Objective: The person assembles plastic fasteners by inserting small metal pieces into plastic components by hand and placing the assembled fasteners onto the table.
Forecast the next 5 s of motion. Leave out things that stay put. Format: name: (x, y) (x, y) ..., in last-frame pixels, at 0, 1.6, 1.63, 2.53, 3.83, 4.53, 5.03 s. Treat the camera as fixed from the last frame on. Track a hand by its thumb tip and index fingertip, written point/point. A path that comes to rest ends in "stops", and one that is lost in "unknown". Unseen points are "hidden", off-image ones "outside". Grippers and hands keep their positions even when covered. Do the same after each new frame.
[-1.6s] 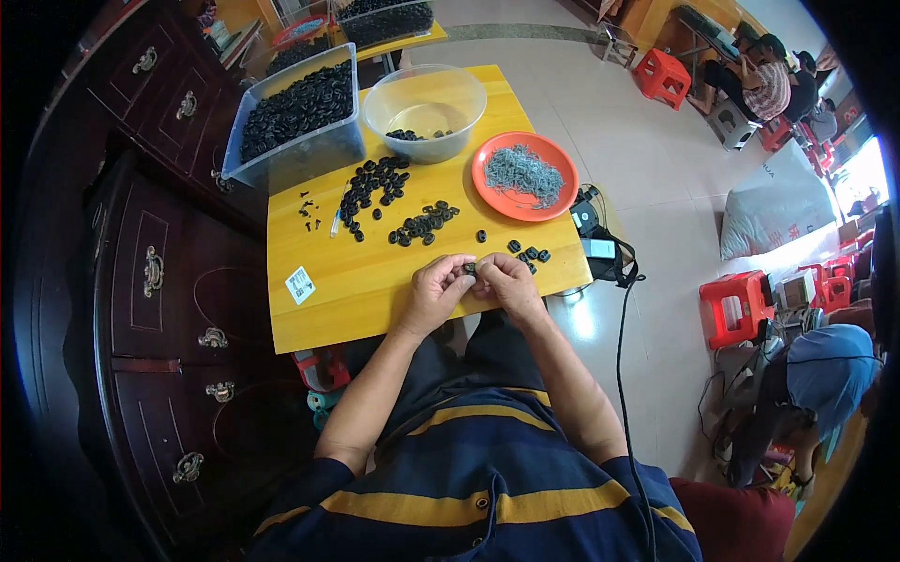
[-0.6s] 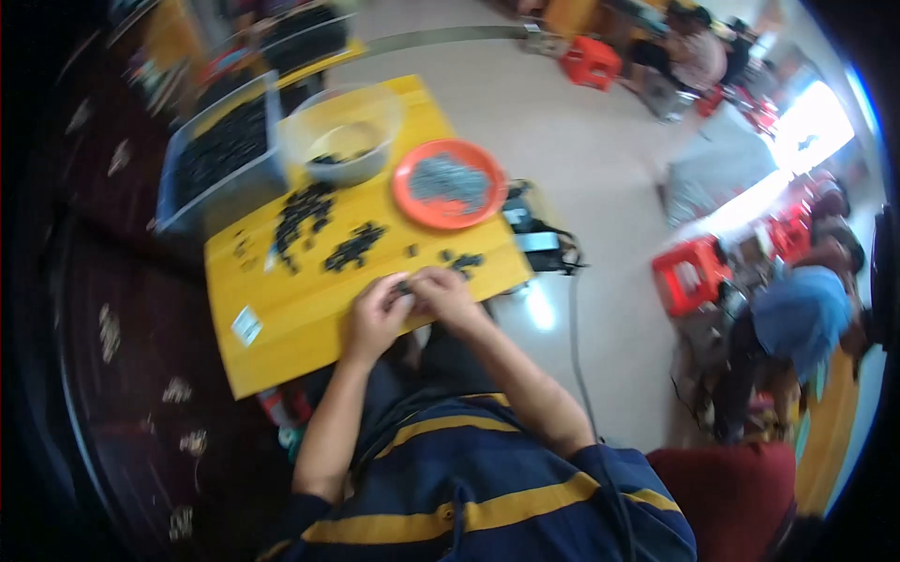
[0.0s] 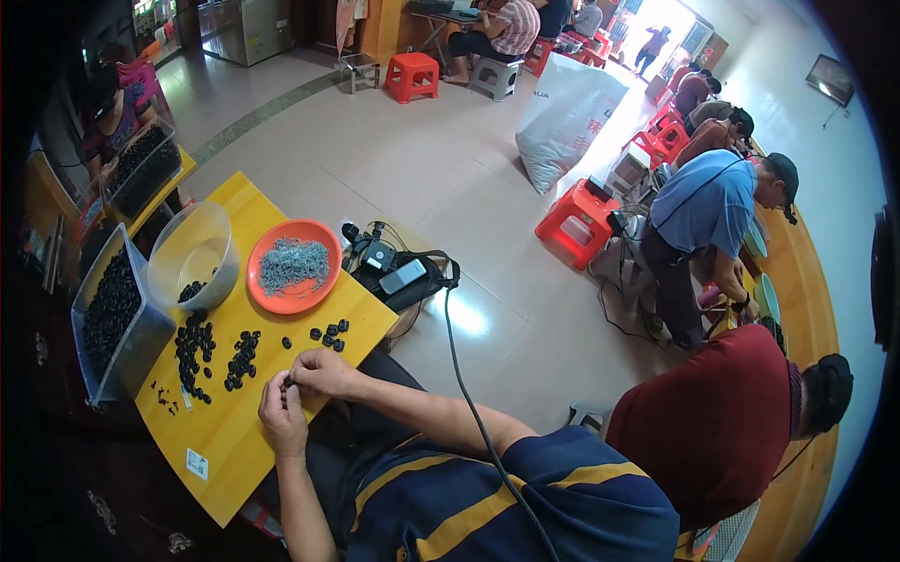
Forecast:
left hand: (293, 385)/(287, 375) (301, 382)/(293, 370) (300, 382)/(292, 370) (300, 379)/(294, 368) (283, 346)/(270, 335) (322, 414)/(312, 403) (303, 398)/(298, 395)
right hand: (291, 369)/(294, 379) (302, 368)/(306, 378) (302, 368)/(306, 378) (319, 373)/(319, 378) (319, 377)/(319, 379) unknown

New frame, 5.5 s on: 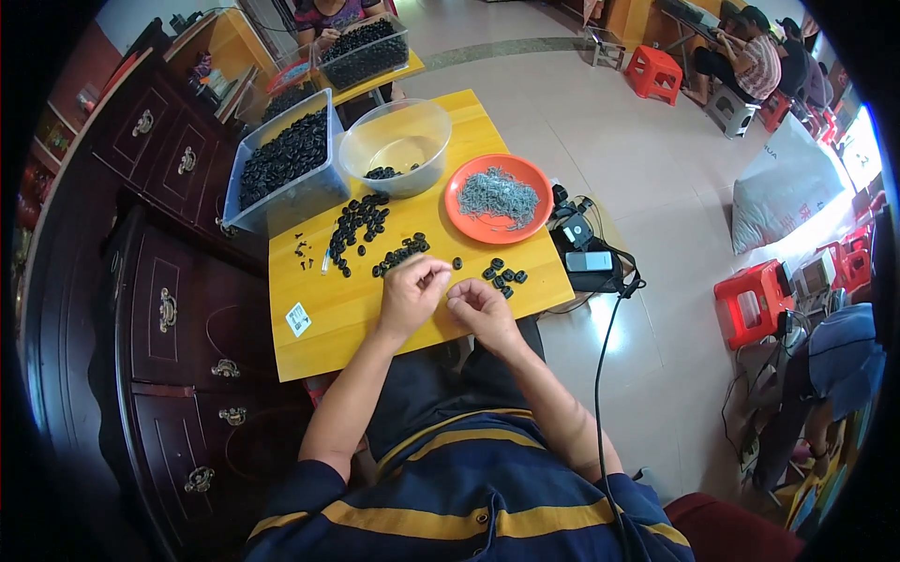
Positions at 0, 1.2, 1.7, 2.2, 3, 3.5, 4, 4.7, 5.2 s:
small metal spring: hidden hidden hidden hidden hidden (489, 206) (477, 209) (446, 265) hidden
left hand: (446, 272)/(446, 269) (506, 226)/(507, 227) (506, 229)/(507, 229) (501, 227)/(501, 226) (498, 223)/(496, 222) (486, 209)/(487, 208) (477, 212)/(477, 214) (443, 265)/(438, 272) (416, 280)/(415, 287)

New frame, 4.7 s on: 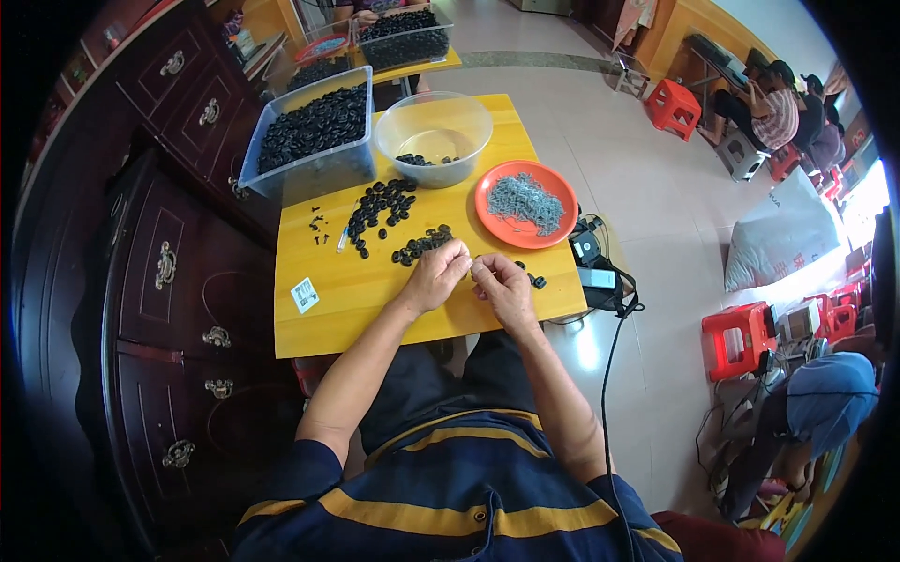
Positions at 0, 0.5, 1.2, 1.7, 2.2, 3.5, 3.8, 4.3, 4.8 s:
small metal spring: (471, 260) hidden hidden hidden (450, 281) (451, 285) (453, 286) hidden hidden
left hand: (469, 260)/(461, 266) (437, 271)/(435, 278) (431, 272)/(431, 275) (438, 276)/(437, 277) (448, 283)/(445, 283) (448, 287)/(445, 288) (448, 286)/(446, 288) (440, 287)/(442, 280) (430, 277)/(432, 260)
right hand: (476, 265)/(473, 270) (463, 271)/(468, 270) (466, 269)/(469, 262) (468, 285)/(471, 275) stops

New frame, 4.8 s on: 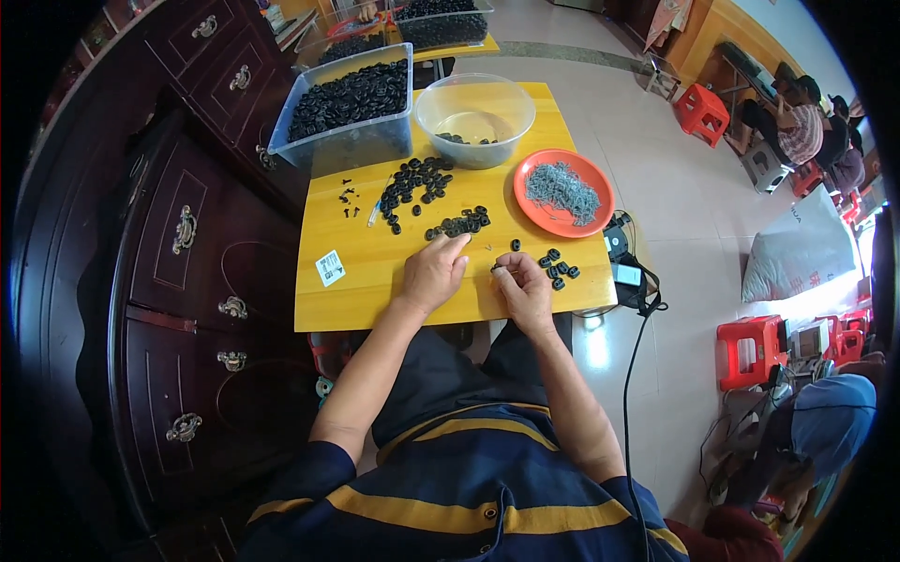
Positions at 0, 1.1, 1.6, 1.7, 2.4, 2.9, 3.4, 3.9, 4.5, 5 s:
black plastic fastener body: (496, 267) (498, 267) (508, 264) (506, 264) (506, 257) (509, 263) (494, 276) (496, 275) (515, 263) (506, 270)
black plastic fastener half: hidden (479, 265) (495, 274) (495, 274) (488, 271) (482, 268) (477, 267) stops
left hand: (463, 258)/(466, 241) (477, 272)/(478, 266) (494, 276)/(498, 267) (494, 278)/(498, 269) (518, 303)/(521, 296) (481, 274)/(483, 264) (472, 271)/(477, 258) (473, 271)/(478, 255) (521, 309)/(517, 304) (472, 274)/(478, 261)
right hand: (498, 271)/(499, 265) (500, 269)/(502, 263) (512, 264)/(513, 255) (512, 264)/(513, 255) (513, 255)/(516, 247) (514, 262)/(514, 256) (497, 274)/(497, 269) (500, 273)/(499, 268) (522, 262)/(523, 256) (512, 267)/(512, 261)

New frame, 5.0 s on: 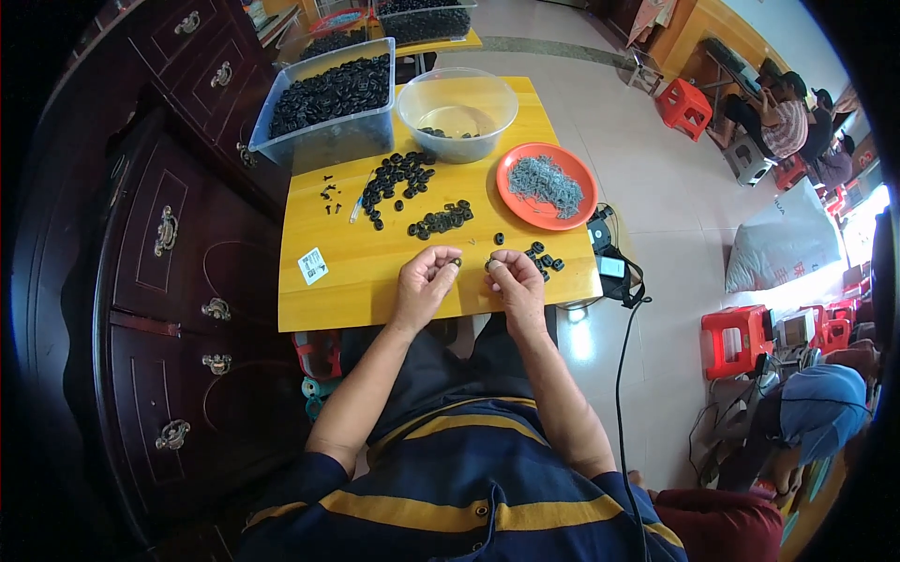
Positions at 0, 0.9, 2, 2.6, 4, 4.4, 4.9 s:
black plastic fastener body: (489, 264) (471, 272) stops
black plastic fastener half: (456, 263) (455, 263) (461, 267) (465, 271) (472, 270) stops
left hand: (455, 269)/(461, 256) (454, 269)/(460, 258) (459, 275)/(463, 259) (465, 279)/(471, 262) (477, 281)/(478, 261) stops
right hand: (495, 261)/(496, 255) (473, 272)/(473, 266) (475, 272)/(475, 268) (477, 272)/(475, 269) (487, 264)/(479, 271) stops

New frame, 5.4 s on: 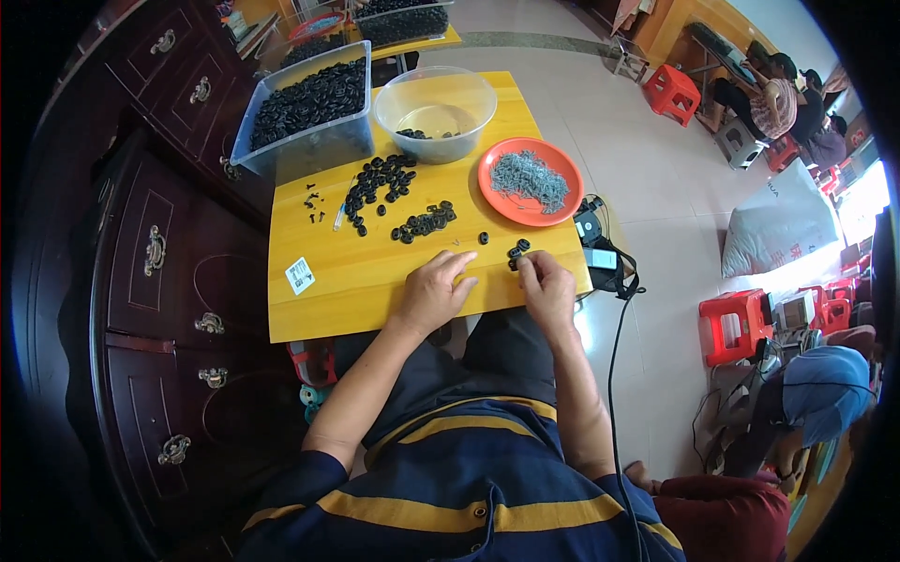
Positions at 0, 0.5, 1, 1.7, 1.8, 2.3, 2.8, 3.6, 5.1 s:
black plastic fastener body: (510, 264) (551, 256) hidden hidden hidden hidden hidden hidden hidden
black oval plastic piece: (482, 237) (482, 237) (482, 237) (483, 234) (481, 237) (479, 261) hidden hidden hidden
left hand: (475, 284)/(474, 258) (470, 255)/(469, 234) (482, 262)/(485, 245) (436, 244)/(437, 230) (437, 244)/(438, 231) (439, 244)/(436, 240) (416, 264)/(412, 263) (400, 254)/(399, 247) (444, 273)/(445, 264)
right hand: (523, 261)/(523, 265) (544, 250)/(548, 249) (534, 252)/(536, 250) (481, 241)/(491, 237) (480, 242)/(491, 237) (482, 265)/(487, 259) (460, 228)/(462, 218) (436, 248)/(440, 239) (456, 266)/(454, 266)

